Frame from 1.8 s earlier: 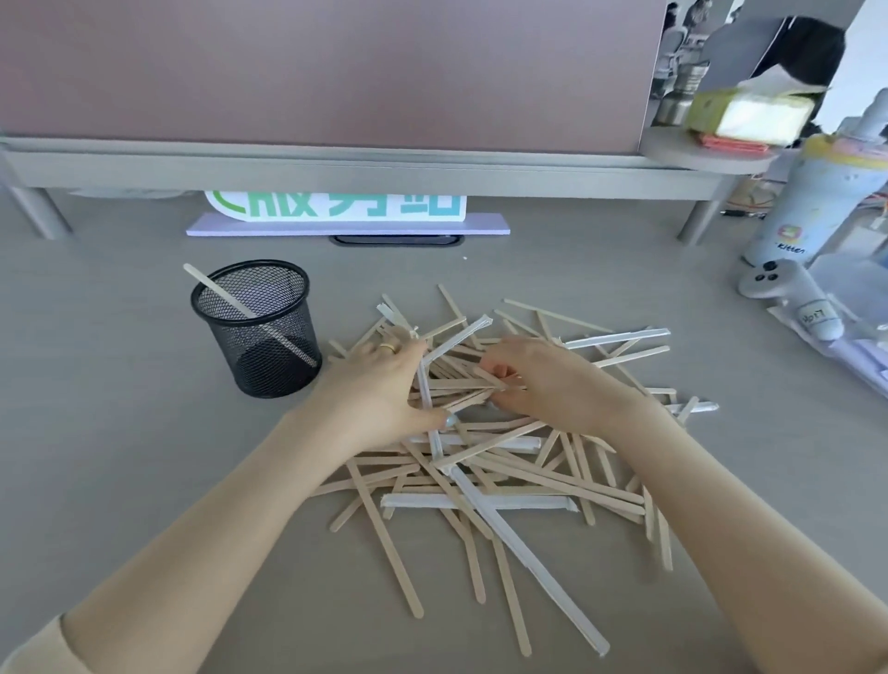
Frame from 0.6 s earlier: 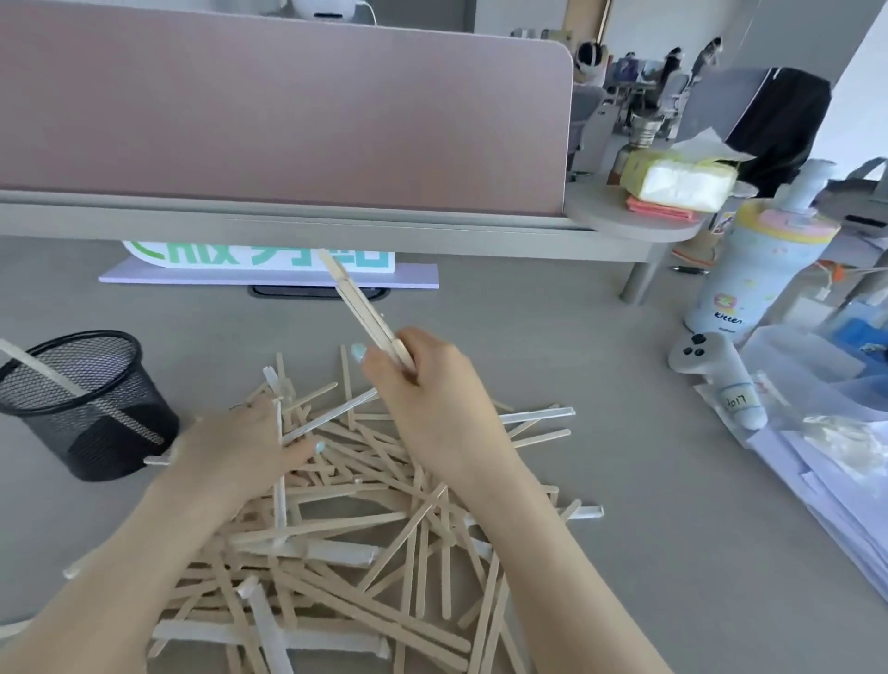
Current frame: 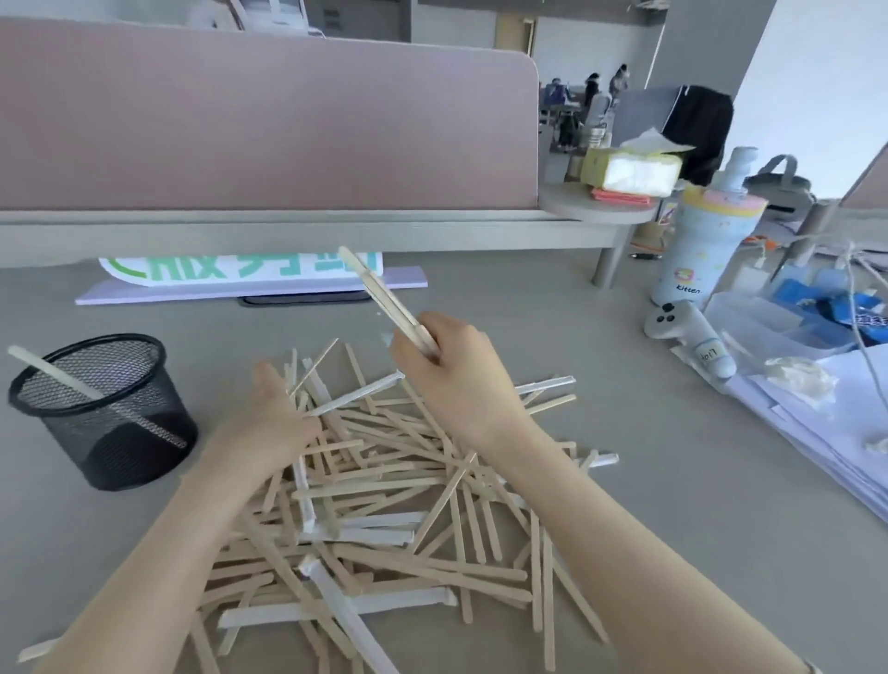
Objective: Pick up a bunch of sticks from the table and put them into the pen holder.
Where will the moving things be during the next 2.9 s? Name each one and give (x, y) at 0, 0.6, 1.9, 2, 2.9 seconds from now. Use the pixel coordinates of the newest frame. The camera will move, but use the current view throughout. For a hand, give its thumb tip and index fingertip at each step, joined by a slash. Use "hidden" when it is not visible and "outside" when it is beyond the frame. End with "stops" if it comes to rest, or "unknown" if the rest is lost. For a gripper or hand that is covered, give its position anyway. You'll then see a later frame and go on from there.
bunch of wooden sticks: (402, 320) (382, 382) (324, 349) (334, 350) (257, 323)
left hand: (306, 418)/(282, 396) (304, 333)/(327, 363) (333, 253)/(329, 299) (375, 267)/(359, 285) (220, 236)/(248, 259)
right hand: (397, 335)/(438, 365) (434, 329)/(465, 385) (324, 442)/(372, 446) (337, 441)/(369, 455) (350, 447)/(366, 461)

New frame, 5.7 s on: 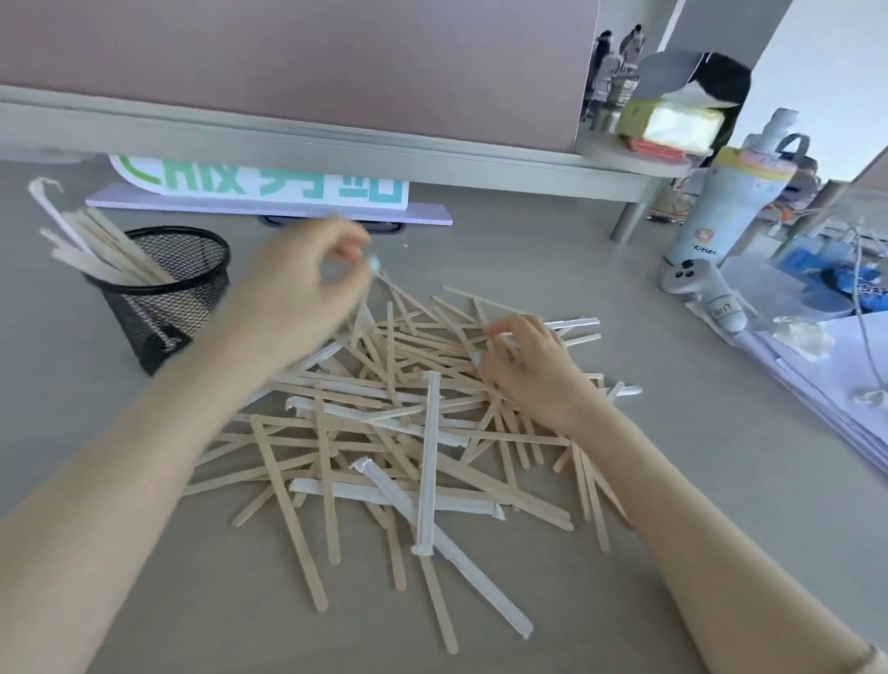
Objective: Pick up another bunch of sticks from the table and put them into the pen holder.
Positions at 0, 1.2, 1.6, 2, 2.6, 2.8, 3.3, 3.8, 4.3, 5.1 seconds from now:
bunch of wooden sticks: (423, 354) (446, 368) (447, 362) (437, 352) (419, 349) (427, 326) (432, 286) (453, 261) (470, 287) (440, 213)
left hand: (364, 249)/(365, 221) (436, 382)/(409, 296) (412, 372)/(396, 322) (376, 352)/(388, 296) (364, 346)/(373, 295) (348, 328)/(363, 291) (334, 296)/(363, 279) (363, 206)/(374, 221) (425, 244)/(414, 250) (358, 164)/(338, 217)
right hand: (480, 355)/(481, 335) (476, 389)/(491, 322) (486, 382)/(522, 373) (492, 376)/(505, 360) (473, 374)/(485, 353) (496, 352)/(501, 347) (513, 311)/(527, 335) (563, 286)/(559, 303) (544, 296)/(540, 316) (551, 207)/(540, 242)

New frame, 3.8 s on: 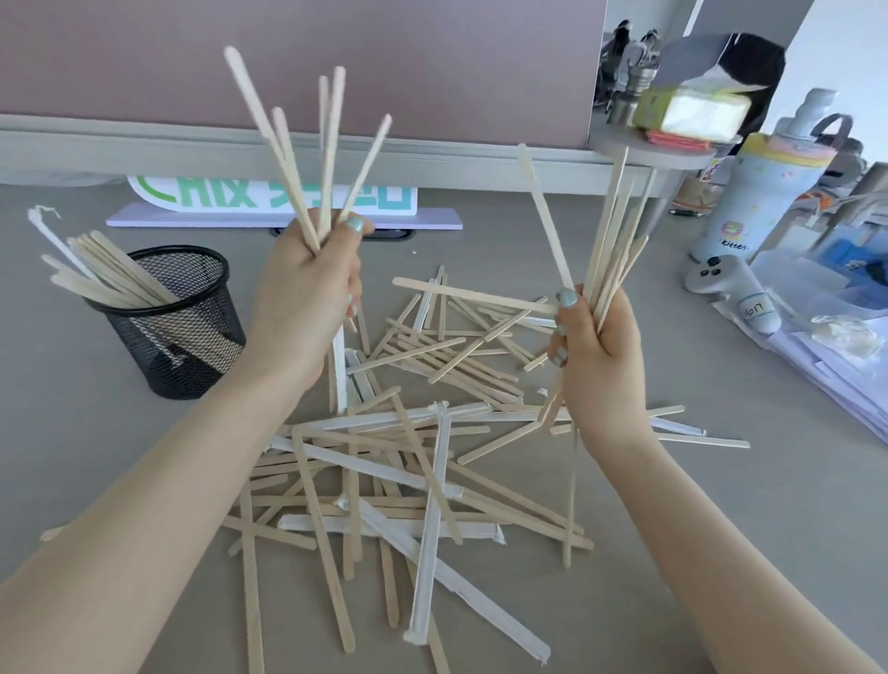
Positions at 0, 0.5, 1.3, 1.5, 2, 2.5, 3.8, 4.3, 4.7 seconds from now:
bunch of wooden sticks: (451, 271) (468, 298) (430, 225) (505, 246) (504, 293) (380, 280) (164, 227) (156, 300) (162, 294)
left hand: (356, 218)/(368, 233) (421, 254)/(409, 262) (345, 177)/(322, 233) (495, 314)/(468, 349) (459, 343)/(446, 373) (330, 240)/(312, 307) (80, 213)/(87, 237) (81, 179)/(45, 162) (243, 218)/(266, 211)
right hand: (570, 293)/(566, 312) (548, 305)/(543, 327) (551, 212)/(540, 249) (576, 177)/(560, 209) (578, 212)/(567, 238) (430, 251)/(449, 304) (175, 96)/(190, 124) (134, 258)/(184, 245) (262, 513)/(256, 404)

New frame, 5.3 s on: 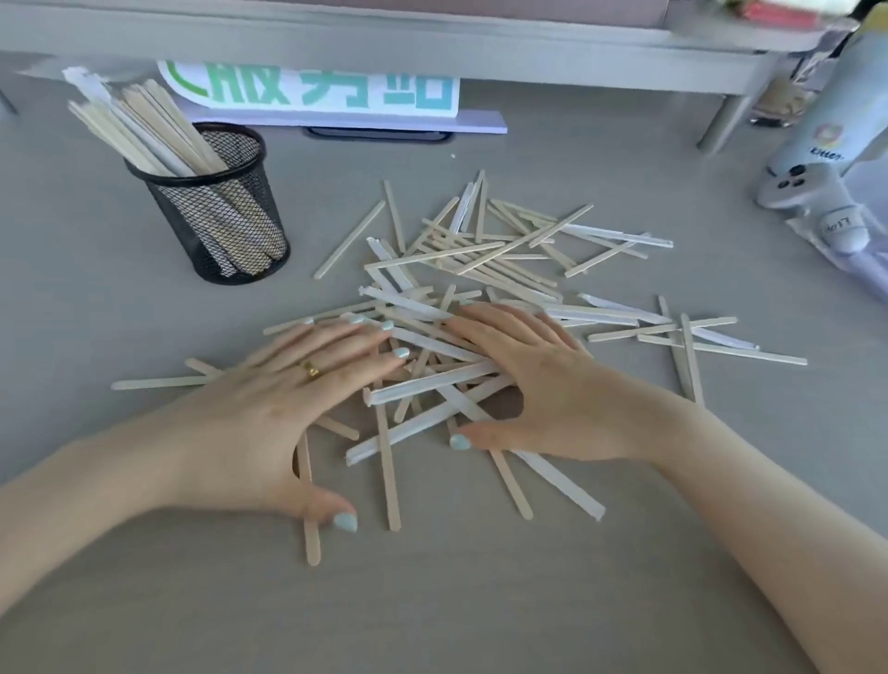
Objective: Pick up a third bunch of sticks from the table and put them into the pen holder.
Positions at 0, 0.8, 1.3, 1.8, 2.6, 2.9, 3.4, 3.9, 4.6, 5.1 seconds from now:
bunch of wooden and wrapped sticks: (423, 382) (460, 326) (437, 321) (442, 326) (473, 293) (487, 268) (469, 126) (512, 153) (611, 175) (630, 189)
left hand: (367, 519)/(406, 347) (446, 349)/(452, 276) (414, 378)/(410, 248) (372, 314)/(401, 266) (400, 285)/(418, 259) (415, 246)/(399, 240) (403, 67)/(355, 150) (513, 150)/(513, 188) (544, 266)/(537, 224) (506, 248)/(497, 269)
right hand: (447, 431)/(438, 306) (494, 334)/(491, 253) (481, 320)/(472, 279) (472, 326)/(471, 285) (524, 337)/(527, 288) (541, 268)/(561, 257) (554, 145)/(608, 172) (495, 185)/(504, 223) (574, 148)/(571, 213) (658, 121)/(637, 170)

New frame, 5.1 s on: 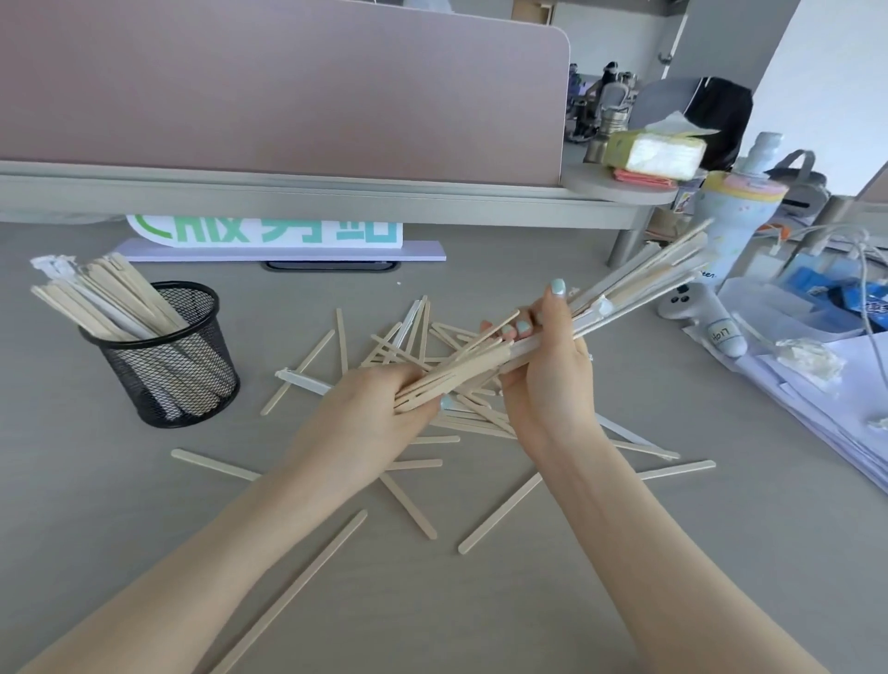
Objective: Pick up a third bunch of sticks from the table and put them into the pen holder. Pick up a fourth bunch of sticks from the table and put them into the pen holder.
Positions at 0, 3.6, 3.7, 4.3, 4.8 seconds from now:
bunch of wooden and wrapped sticks: (534, 333) (199, 327) stops
left hand: (437, 385)/(431, 404) (279, 245)/(303, 251) (347, 296)/(361, 309) (386, 516)/(362, 392) (487, 539)/(431, 369)
right hand: (548, 283)/(535, 323) (276, 600)/(286, 543) (300, 541)/(326, 522) (512, 425)/(550, 371) (464, 377)/(483, 354)

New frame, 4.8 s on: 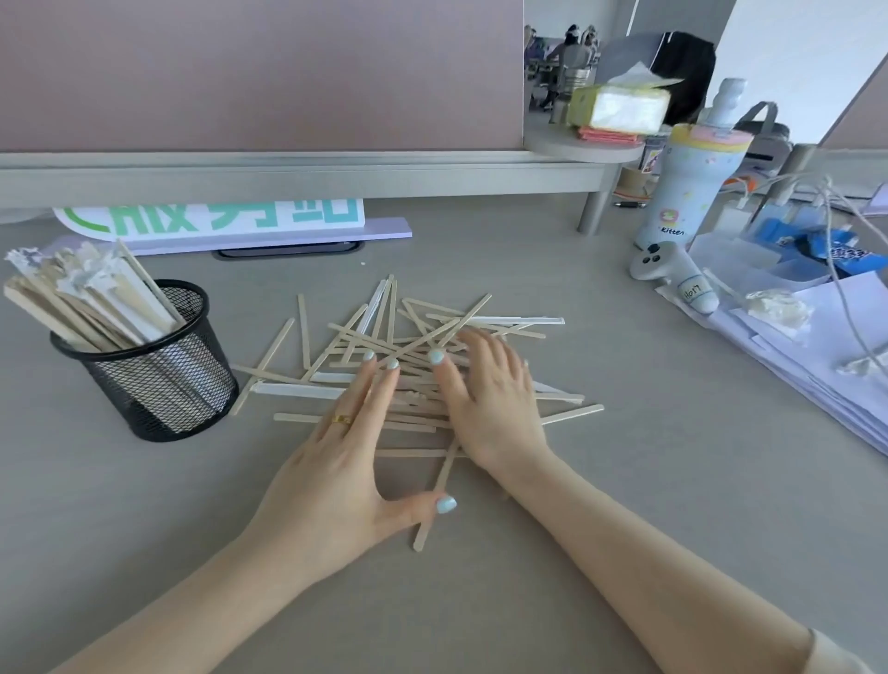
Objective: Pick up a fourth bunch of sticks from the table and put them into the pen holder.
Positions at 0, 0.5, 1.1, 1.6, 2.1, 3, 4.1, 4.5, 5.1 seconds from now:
left hand: (460, 523)/(391, 350) (385, 388)/(334, 311) (380, 388)/(344, 332) (423, 422)/(392, 346) (389, 412)/(377, 371) (351, 431)/(369, 356) (360, 413)/(352, 384) (359, 412)/(357, 372) (356, 410)/(344, 335)
right hand: (432, 355)/(452, 330) (476, 335)/(490, 301) (465, 371)/(486, 331) (451, 415)/(454, 344) (449, 433)/(447, 348) (454, 412)/(446, 373) (437, 414)/(434, 370) (457, 357)/(478, 337) (455, 405)/(459, 350)

